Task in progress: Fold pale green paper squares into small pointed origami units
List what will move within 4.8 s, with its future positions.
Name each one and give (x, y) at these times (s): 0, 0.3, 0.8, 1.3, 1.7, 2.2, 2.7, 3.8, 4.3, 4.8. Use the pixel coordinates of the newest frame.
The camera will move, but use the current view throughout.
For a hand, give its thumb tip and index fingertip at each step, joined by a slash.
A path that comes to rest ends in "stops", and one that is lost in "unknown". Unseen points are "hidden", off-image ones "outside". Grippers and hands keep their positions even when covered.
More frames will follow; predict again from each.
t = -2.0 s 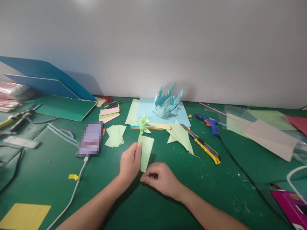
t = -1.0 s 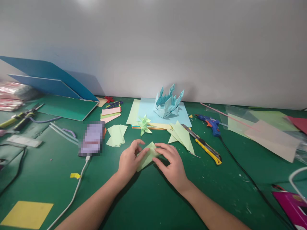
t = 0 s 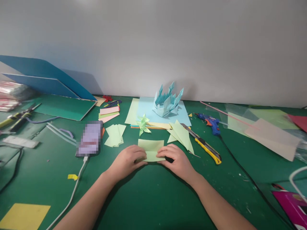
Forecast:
left hand: (145, 160)/(146, 162) (146, 156)/(147, 160) (143, 151)/(143, 158) (144, 151)/(142, 157) (143, 150)/(142, 156) (143, 151)/(143, 155) (142, 151)/(142, 154) (141, 151)/(143, 155) (142, 150)/(144, 154) (140, 155)/(149, 159)
right hand: (158, 159)/(156, 160) (158, 158)/(156, 162) (159, 152)/(159, 158) stops

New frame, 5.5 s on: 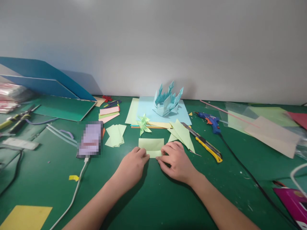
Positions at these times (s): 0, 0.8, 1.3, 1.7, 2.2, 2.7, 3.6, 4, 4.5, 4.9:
pale green paper square: (152, 148) (151, 148) (153, 149) (154, 151) (155, 155) (156, 156) stops
left hand: (140, 161)/(148, 164) (130, 158)/(140, 163) (141, 155)/(147, 159) (145, 158)/(153, 160) (149, 159)/(153, 164) (149, 157)/(152, 161) (150, 157)/(153, 160) (149, 161)/(153, 162) (147, 163)/(153, 161) (147, 163)/(154, 162)
right hand: (159, 158)/(160, 163) (164, 154)/(167, 163) (160, 152)/(156, 139) (159, 152)/(157, 138) (160, 150)/(156, 150) (160, 149)/(157, 151) (159, 157)/(158, 159) (160, 157)/(157, 159) (163, 156)/(159, 158) (165, 154)/(160, 157)

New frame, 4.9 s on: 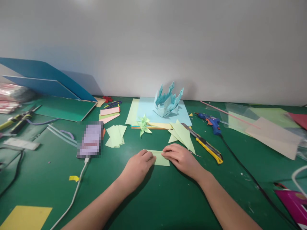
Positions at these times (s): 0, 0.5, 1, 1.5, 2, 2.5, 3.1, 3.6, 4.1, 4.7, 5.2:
pale green paper square: (157, 158) (156, 157) (156, 158) (152, 158) (154, 160) (151, 158) (153, 164) (153, 167) (154, 170) (159, 160) (157, 160)
left hand: (147, 164)/(154, 162) (145, 168)/(157, 159) (150, 171)/(158, 158) (152, 172)/(156, 161) (147, 159)/(152, 161) (147, 152)/(142, 140) (152, 151)/(147, 156) (153, 153)/(147, 162) (155, 156)/(146, 166) (158, 161)/(151, 171) (155, 158)/(153, 160)
right hand: (166, 155)/(161, 158) (165, 153)/(156, 153) (167, 151)/(157, 154) (150, 154)/(143, 153) (157, 156)/(152, 150) (154, 157)/(153, 152) (153, 151)/(160, 159) (152, 152)/(160, 159) (152, 153)/(156, 159) (162, 144)/(163, 151) (161, 145)/(162, 152)

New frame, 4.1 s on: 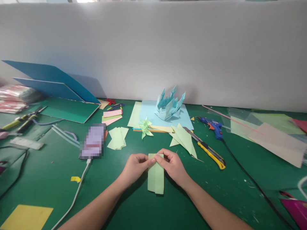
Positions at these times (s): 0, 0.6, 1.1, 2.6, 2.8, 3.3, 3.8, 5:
pale green paper square: (156, 173) (161, 163) (158, 163) (154, 169) (154, 172) (149, 159) (151, 157) (153, 157)
left hand: (157, 158)/(148, 168) (160, 164)/(153, 174) (157, 161)/(155, 163) unknown
right hand: (154, 155)/(158, 162) (164, 147)/(165, 154) (163, 147)/(164, 155) (154, 153)/(155, 158) (156, 151)/(154, 155) (154, 162)/(147, 161) (152, 158)/(155, 165) (155, 153)/(157, 156)

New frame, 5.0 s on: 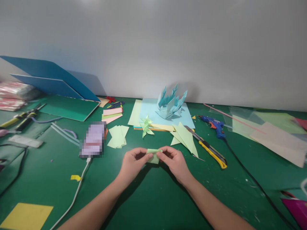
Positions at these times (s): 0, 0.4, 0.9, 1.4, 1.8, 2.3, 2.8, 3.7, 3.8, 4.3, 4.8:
left hand: (153, 154)/(150, 156) (152, 156)/(152, 157) (152, 154)/(152, 157) (148, 155)/(155, 154) (151, 159)/(157, 157) (155, 161)/(158, 162) (152, 155)/(152, 157) (155, 153)/(150, 154) (154, 152)/(149, 154) (153, 151)/(149, 153) (149, 149)/(146, 154)
right hand: (156, 152)/(158, 155) (157, 152)/(160, 157) (157, 153)/(160, 158) (159, 152)/(157, 148) (160, 153)/(155, 147) (159, 150)/(159, 149) (161, 149)/(157, 148) (159, 150)/(161, 156) (159, 150)/(161, 157) (158, 150)/(162, 158) (156, 152)/(161, 160)

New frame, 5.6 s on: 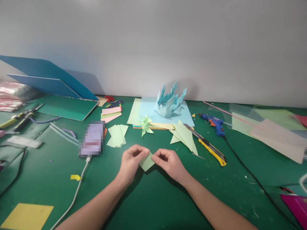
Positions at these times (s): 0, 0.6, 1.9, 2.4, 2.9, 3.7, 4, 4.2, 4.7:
pale green paper square: (147, 161) (148, 158) (147, 159) (155, 157) (152, 148) (153, 145) (154, 145) (153, 146) (154, 148)
left hand: (150, 150)/(146, 155) (147, 146)/(144, 152) (146, 147)/(141, 149) (149, 151)/(151, 149) (146, 146)/(143, 146) (151, 153)/(150, 150) (151, 153)/(152, 152) (150, 151)/(151, 155) (151, 150)/(145, 153)
right hand: (151, 157)/(156, 163) (153, 154)/(153, 155) (151, 151)/(154, 155) (158, 147)/(159, 147) (160, 145)/(161, 150) (156, 152)/(155, 152) (156, 150)/(156, 152) (156, 149)/(157, 153) (155, 148)/(161, 152)

